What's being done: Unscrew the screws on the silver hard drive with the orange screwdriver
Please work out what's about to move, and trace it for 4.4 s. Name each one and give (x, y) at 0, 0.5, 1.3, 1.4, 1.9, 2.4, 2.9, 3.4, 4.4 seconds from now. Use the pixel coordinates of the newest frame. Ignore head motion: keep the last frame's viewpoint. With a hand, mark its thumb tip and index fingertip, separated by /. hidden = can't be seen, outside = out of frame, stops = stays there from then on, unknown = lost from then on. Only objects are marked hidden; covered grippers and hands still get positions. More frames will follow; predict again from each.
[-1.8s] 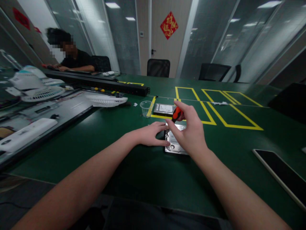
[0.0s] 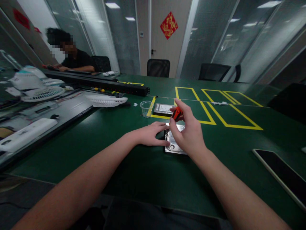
right hand: (172, 120)/(171, 99) (172, 119)/(167, 104) (171, 119)/(166, 104) (171, 119)/(167, 103) (168, 121)/(167, 103) (172, 120)/(166, 101) (172, 119)/(167, 103) stops

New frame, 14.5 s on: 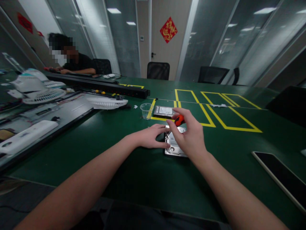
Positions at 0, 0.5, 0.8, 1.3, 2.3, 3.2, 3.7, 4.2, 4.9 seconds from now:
right hand: (169, 122)/(170, 110) (172, 123)/(168, 108) (172, 124)/(169, 108) (170, 121)/(168, 113) (170, 123)/(168, 110) (171, 121)/(167, 105) (172, 121)/(169, 103) (173, 121)/(168, 107) (171, 121)/(169, 108)

